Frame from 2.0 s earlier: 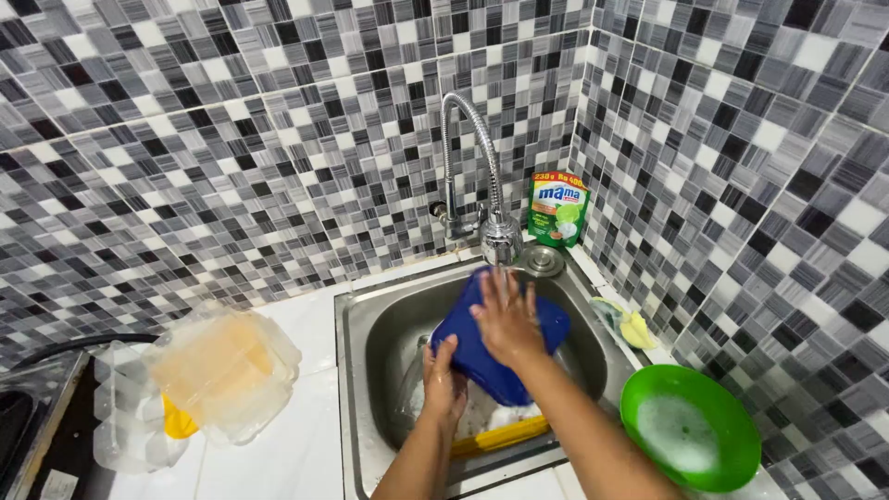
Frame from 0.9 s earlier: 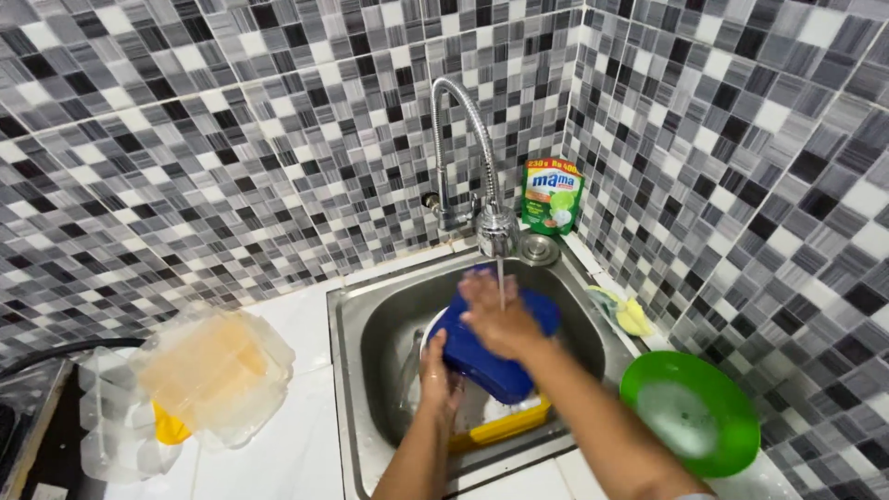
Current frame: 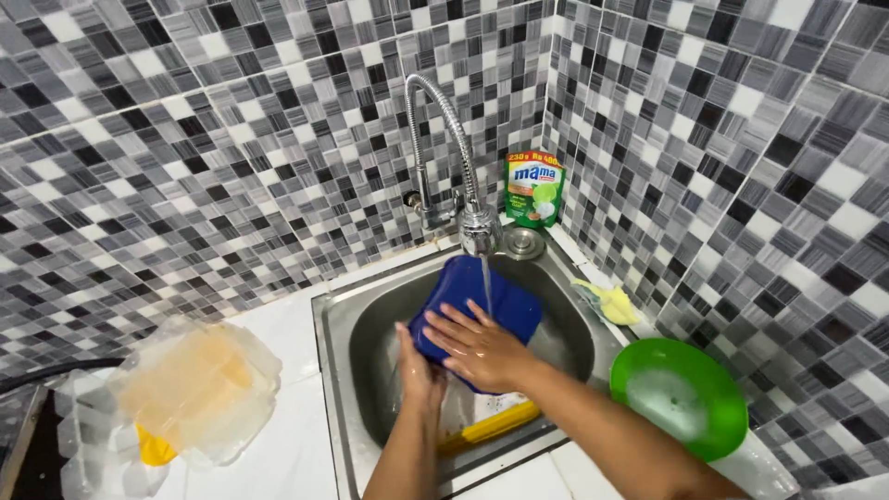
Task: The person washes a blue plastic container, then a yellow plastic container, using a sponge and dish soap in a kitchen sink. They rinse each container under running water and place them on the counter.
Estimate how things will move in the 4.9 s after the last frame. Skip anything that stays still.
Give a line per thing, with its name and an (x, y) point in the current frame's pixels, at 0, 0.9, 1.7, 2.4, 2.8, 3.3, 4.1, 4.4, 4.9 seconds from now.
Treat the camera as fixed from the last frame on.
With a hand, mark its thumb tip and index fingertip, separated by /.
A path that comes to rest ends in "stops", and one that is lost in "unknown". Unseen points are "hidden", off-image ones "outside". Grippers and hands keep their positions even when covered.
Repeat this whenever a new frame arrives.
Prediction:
blue plastic container: (475, 319) (487, 334) (453, 306) (477, 317) (465, 336) (505, 329) (508, 270) (518, 257) (473, 290)
left hand: (399, 328)/(425, 318) (435, 320)/(448, 335) (380, 333)/(402, 325) (416, 338)/(434, 326) (393, 348)/(443, 333) (438, 374)/(435, 346) (453, 347)/(462, 337) (467, 355)/(458, 341) (444, 348)/(452, 329)
right hand: (447, 365)/(429, 332) (449, 320)/(445, 292) (490, 273)/(509, 278) (489, 298)/(527, 252) (519, 353)/(494, 286) (537, 316)/(543, 281) (529, 299)/(512, 251) (537, 298)/(515, 256) (512, 312)/(530, 280)

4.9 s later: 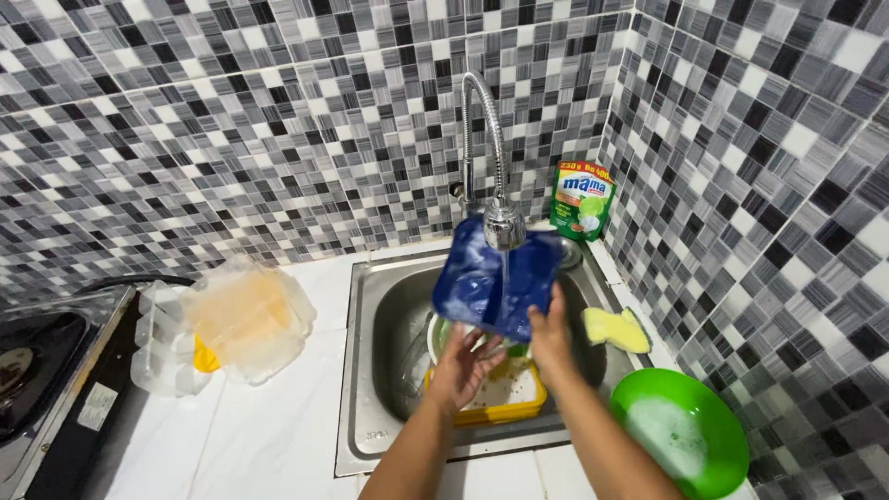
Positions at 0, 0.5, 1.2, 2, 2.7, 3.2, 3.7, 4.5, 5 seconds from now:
blue plastic container: (497, 279) (468, 291) (479, 303) (536, 318) (465, 306) (480, 311) (476, 339) (464, 310) (469, 314)
left hand: (457, 324)/(470, 311) (445, 320)/(432, 303) (440, 320)/(413, 296) (458, 327)/(476, 325) (358, 293)/(399, 272) (440, 336)/(438, 309) (425, 340)/(433, 308) (441, 340)/(409, 303) (432, 333)/(417, 296)
right hand: (530, 308)/(555, 282) (508, 357)/(495, 327) (513, 347)/(499, 332) (584, 353)/(572, 340) (523, 305)/(502, 303) (505, 357)/(502, 345) (529, 321)/(541, 288) (501, 339)/(490, 318) (495, 350)/(491, 345)

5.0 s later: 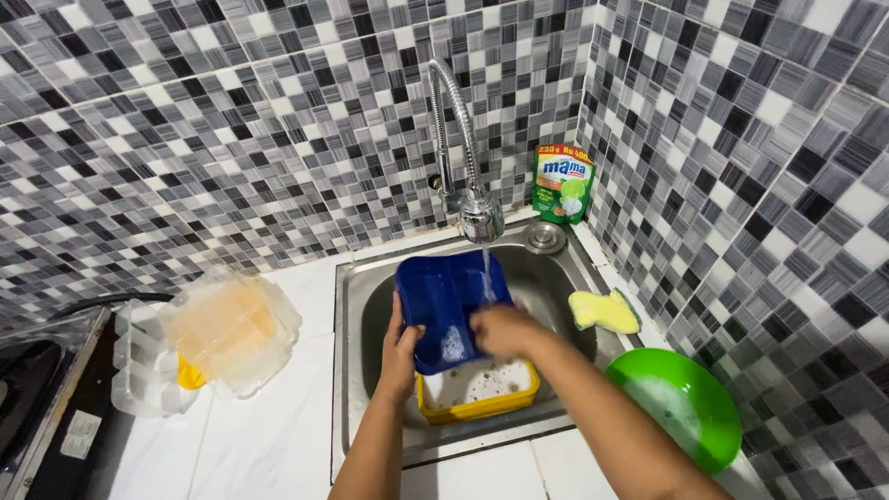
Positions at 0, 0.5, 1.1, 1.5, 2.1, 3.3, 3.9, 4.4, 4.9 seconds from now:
blue plastic container: (453, 308) (455, 308) (456, 338) (476, 323) (531, 337) (525, 251) (492, 290) (514, 288) (512, 285)
left hand: (417, 330)/(399, 294) (420, 323)/(398, 285) (408, 339)/(405, 296) (422, 337)/(435, 329) (454, 331)/(483, 337) (478, 322)/(474, 313) (477, 293)/(478, 288) (510, 274)/(516, 275) (460, 302)/(454, 285)
right hand: (482, 342)/(478, 338) (478, 330)/(474, 331) (486, 323)/(480, 312) (500, 286)/(504, 284) (555, 299)/(554, 295) (546, 247)/(588, 218) (519, 282)/(546, 250) (532, 279)/(571, 250) (548, 267)/(549, 258)

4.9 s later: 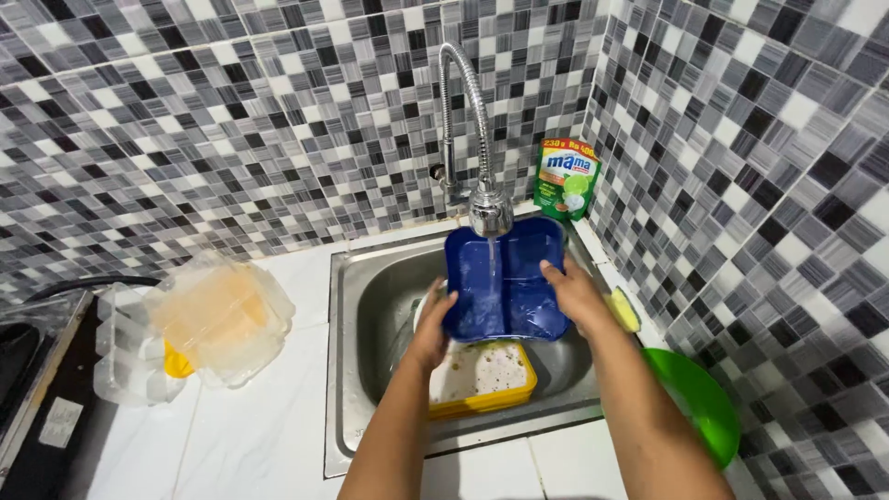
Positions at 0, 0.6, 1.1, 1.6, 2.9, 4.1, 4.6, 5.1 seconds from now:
blue plastic container: (506, 281) (480, 298) (452, 290) (430, 278) (450, 305) (514, 263) (527, 232) (499, 282)
left hand: (452, 296)/(446, 279) (450, 313)/(429, 287) (421, 311)/(401, 272) (399, 307)/(378, 272) (423, 311)/(377, 283) (471, 330)/(464, 306) (486, 318)/(482, 299) (451, 308)/(460, 308)
right hand: (543, 264)/(544, 255) (470, 337)/(471, 316) (453, 330)/(446, 296) (481, 321)/(470, 310) (491, 352)/(482, 313) (525, 266)/(566, 219) (519, 262)/(551, 205) (536, 268)/(544, 253)

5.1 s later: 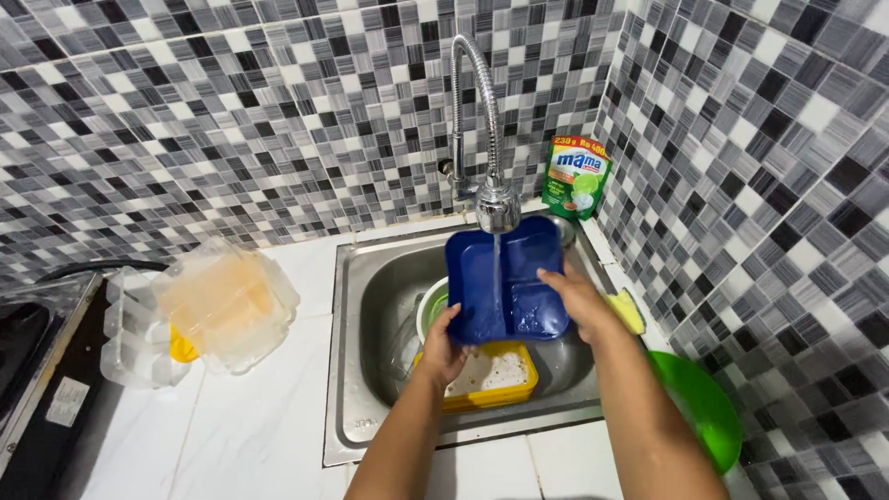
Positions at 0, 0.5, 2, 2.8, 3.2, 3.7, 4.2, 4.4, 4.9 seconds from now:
blue plastic container: (506, 282) (478, 285) (505, 304) (503, 325) (498, 312) (515, 304) (483, 272) (517, 294) (499, 283)
left hand: (456, 307)/(466, 307) (436, 308)/(443, 292) (481, 355)/(491, 340) (466, 366)/(450, 316) (453, 321)/(464, 318) (473, 285)/(480, 279) (421, 286)/(443, 277) (453, 291)/(465, 283) (459, 282)/(461, 290)
right hand: (543, 270)/(551, 255) (529, 269)/(550, 249) (535, 295)/(560, 252) (554, 322)/(538, 288) (491, 343)/(501, 328) (481, 279)/(479, 268) (494, 271)/(514, 241) (452, 292)/(461, 246) (515, 215)/(519, 197)

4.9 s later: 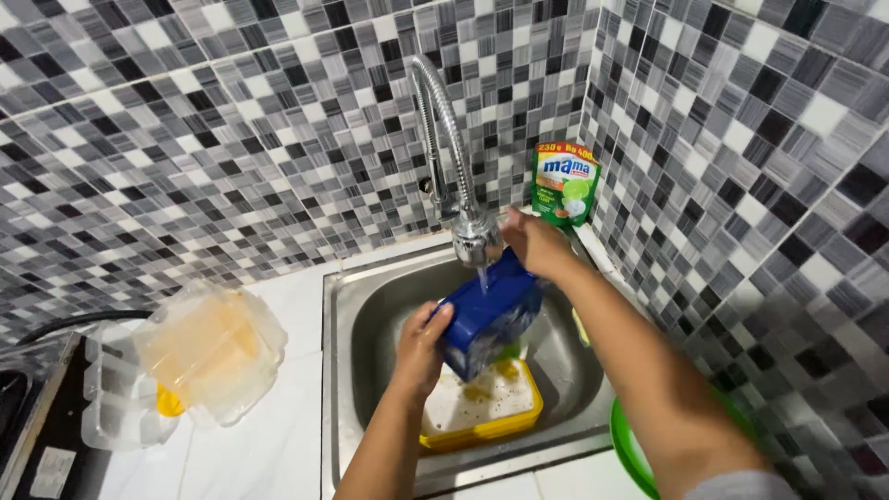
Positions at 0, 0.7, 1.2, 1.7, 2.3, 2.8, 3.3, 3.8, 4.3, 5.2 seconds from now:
blue plastic container: (486, 314) (460, 341) (386, 307) (337, 312) (400, 330) (202, 318) (213, 307) (233, 300) stops
yellow plastic container: (478, 403) (478, 403) (478, 403) (478, 403) (478, 403) (475, 394) (473, 388) (471, 383) (449, 370) (459, 350)
left hand: (447, 310)/(451, 318) (392, 333)/(408, 328) (316, 340)/(345, 324) (304, 378)/(337, 355) (306, 387)/(321, 363) (171, 357)/(137, 343) (219, 335)/(168, 321) (360, 371)/(352, 347) (390, 389)/(386, 366) (404, 356)/(418, 360)
right hand: (503, 231)/(506, 211) (484, 204)/(477, 204) (405, 329)/(422, 260) (357, 357)/(391, 296) (403, 335)/(442, 303) (253, 288)/(267, 286) (267, 295)/(302, 279) (421, 424)/(437, 412) (439, 339)/(440, 343) (553, 293)/(552, 291)

